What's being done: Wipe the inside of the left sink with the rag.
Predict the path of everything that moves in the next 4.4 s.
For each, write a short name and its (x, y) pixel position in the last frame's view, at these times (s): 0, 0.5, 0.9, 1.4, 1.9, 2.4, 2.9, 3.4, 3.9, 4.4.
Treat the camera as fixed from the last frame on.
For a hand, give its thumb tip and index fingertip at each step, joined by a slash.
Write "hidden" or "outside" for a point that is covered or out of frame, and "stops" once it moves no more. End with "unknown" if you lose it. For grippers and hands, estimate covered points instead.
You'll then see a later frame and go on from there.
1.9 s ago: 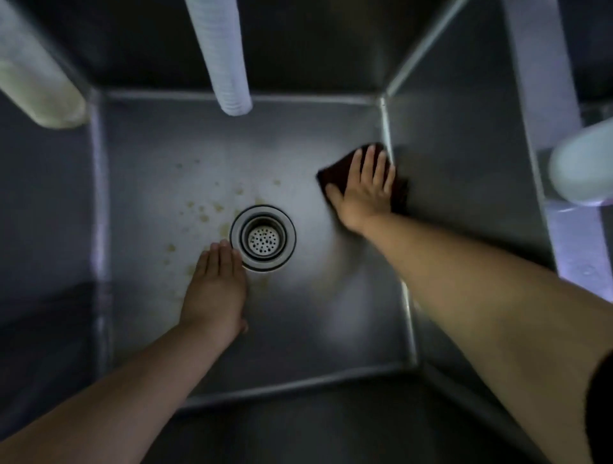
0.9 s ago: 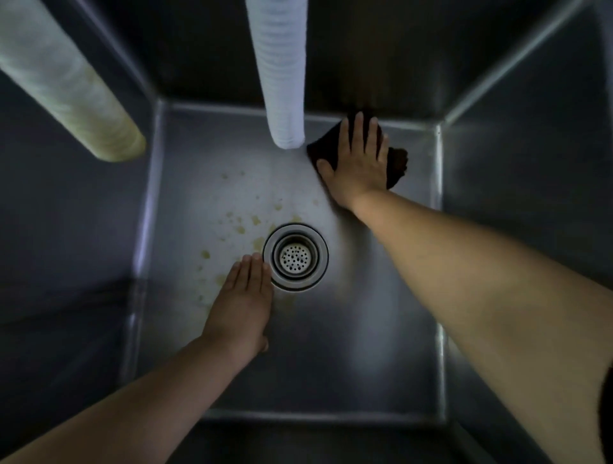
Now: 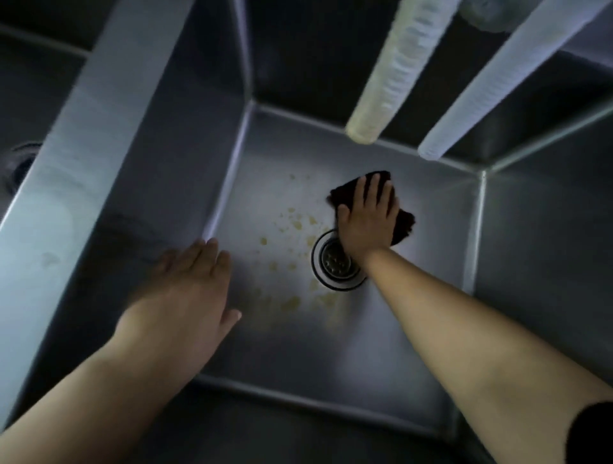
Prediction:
dark brown rag: (372, 208) (275, 198) (426, 199) (320, 163) (292, 140) (415, 183) (396, 204) (274, 226) (281, 332) (256, 217)
left hand: (249, 300)/(236, 235) (246, 284)/(232, 265) (249, 280)/(233, 263) (238, 274)/(216, 271) (237, 270)/(223, 266) (256, 285)/(234, 286) (255, 287)/(236, 289) (225, 270)/(219, 252) (204, 275)/(206, 244) (145, 330)/(166, 297)
right hand: (343, 206)/(365, 179) (251, 219)/(254, 181) (398, 195)/(425, 171) (290, 158)/(317, 133) (273, 157)/(271, 126) (393, 186)/(406, 155) (367, 194)/(397, 174) (248, 249)/(251, 210) (272, 373)/(252, 335) (227, 239)/(229, 199)

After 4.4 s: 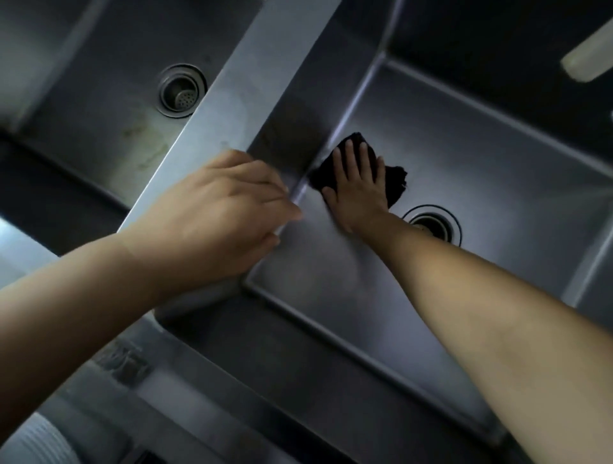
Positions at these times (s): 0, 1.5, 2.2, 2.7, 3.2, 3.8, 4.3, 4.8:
dark brown rag: (358, 173) (376, 282) (372, 261) (402, 274) (417, 302) (310, 285) (489, 330) (468, 338)
left hand: (275, 230)/(293, 210) (280, 243)/(256, 228) (287, 238)/(274, 224) (281, 241)/(266, 231) (286, 228)/(273, 230) (260, 230)/(257, 236) (315, 273)/(311, 252) (360, 260)/(378, 232)
right hand: (325, 187)/(337, 150) (356, 314)/(347, 276) (345, 286)/(353, 243) (377, 296)/(383, 255) (390, 324)/(398, 286) (301, 317)/(284, 285) (459, 351)/(463, 304) (429, 365)/(451, 316)

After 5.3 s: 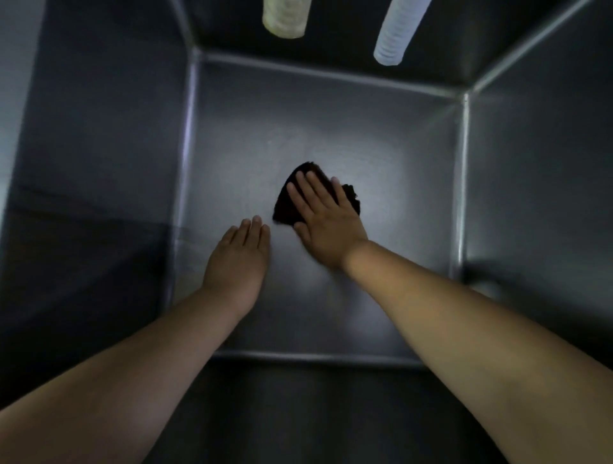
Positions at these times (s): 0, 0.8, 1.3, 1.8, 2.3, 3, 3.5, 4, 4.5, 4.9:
dark brown rag: (312, 197) (330, 214) (328, 214) (325, 214) (322, 219) (326, 215) (326, 214) (329, 212) (323, 214) (324, 220)
left hand: (258, 261)/(267, 215) (291, 279)/(311, 214) (291, 278)/(311, 212) (295, 280)/(309, 210) (295, 280)/(310, 209) (294, 280)/(309, 206) (296, 282)/(315, 210) (293, 281)/(314, 211) (294, 281)/(311, 207) (296, 280)/(309, 199)
right hand: (296, 220)/(293, 182) (322, 225)/(307, 215) (332, 226)/(324, 221) (322, 234)/(308, 216) (297, 241)/(315, 211) (327, 227)/(320, 209) (326, 230)/(317, 222) (325, 230)/(316, 213) (315, 226)/(319, 222) (326, 213)/(312, 207)

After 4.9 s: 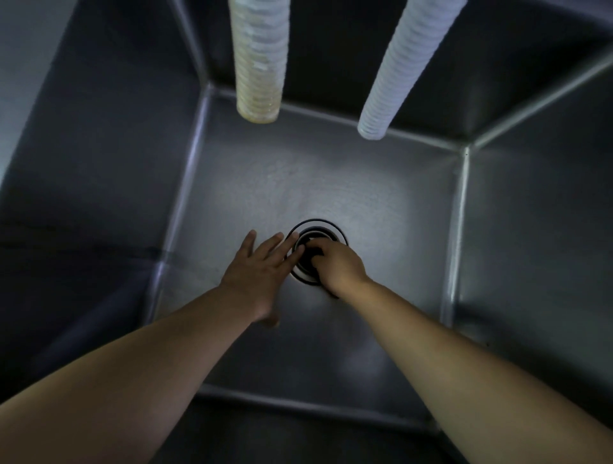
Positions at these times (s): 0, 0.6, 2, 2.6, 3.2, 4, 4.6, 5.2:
dark brown rag: (314, 258) (394, 223) (422, 201) (284, 133) (236, 130) (423, 238) (321, 344) (351, 345)
left hand: (280, 318)/(301, 237) (282, 316)/(282, 232) (220, 268)/(198, 210) (211, 270)/(193, 217) (213, 283)/(197, 220) (255, 263)/(253, 215) (93, 277)/(104, 249) (97, 276)/(89, 272)
right hand: (317, 253)/(304, 243) (400, 233)/(391, 216) (389, 204)/(422, 182) (257, 145)/(264, 112) (223, 154)/(217, 120) (394, 245)/(413, 213) (317, 391)/(297, 343) (346, 388)/(329, 339)

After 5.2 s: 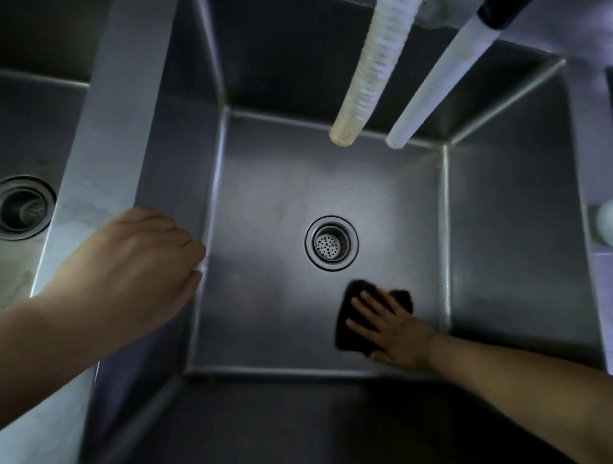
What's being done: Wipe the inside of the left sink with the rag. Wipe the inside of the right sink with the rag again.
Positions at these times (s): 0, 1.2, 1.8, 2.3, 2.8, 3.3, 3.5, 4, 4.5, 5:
dark brown rag: (371, 318) (389, 200) (390, 308) (243, 313) (378, 312) (410, 320) (411, 353) outside hidden hidden
left hand: (192, 269)/(178, 268) (168, 270)/(163, 284) (163, 280)/(156, 283) (170, 269)/(163, 276) (160, 288)/(158, 285) (249, 388)/(241, 386) outside/(242, 463) outside unknown
right hand: (371, 353)/(351, 315) (368, 211)/(376, 183) (355, 333)/(378, 288) (240, 348)/(214, 324) (372, 344)/(356, 310) (410, 328)/(409, 295) (399, 343)/(392, 327) outside unknown

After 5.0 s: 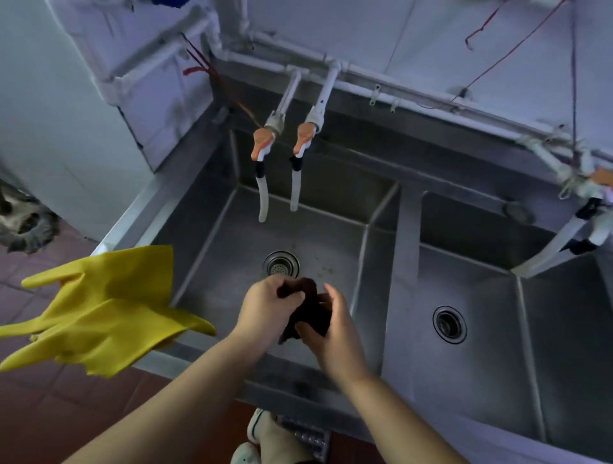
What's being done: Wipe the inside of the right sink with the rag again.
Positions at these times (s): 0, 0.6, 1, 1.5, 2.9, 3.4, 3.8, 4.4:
dark brown rag: (306, 309) (310, 272) (314, 314) (316, 313) (337, 271) (337, 247) (302, 303) (316, 227)
left hand: (298, 294)/(299, 291) (296, 268)/(305, 265) (294, 311)/(299, 313) (267, 296)/(273, 270) (236, 292)/(248, 259) (236, 303)/(247, 261) stops
right hand: (294, 321)/(317, 284) (323, 271)/(317, 266) (324, 334)/(321, 334) (298, 315)/(319, 299) (318, 269)/(339, 256) (320, 249)/(335, 233) (283, 314)/(295, 289) (300, 229)/(310, 214)

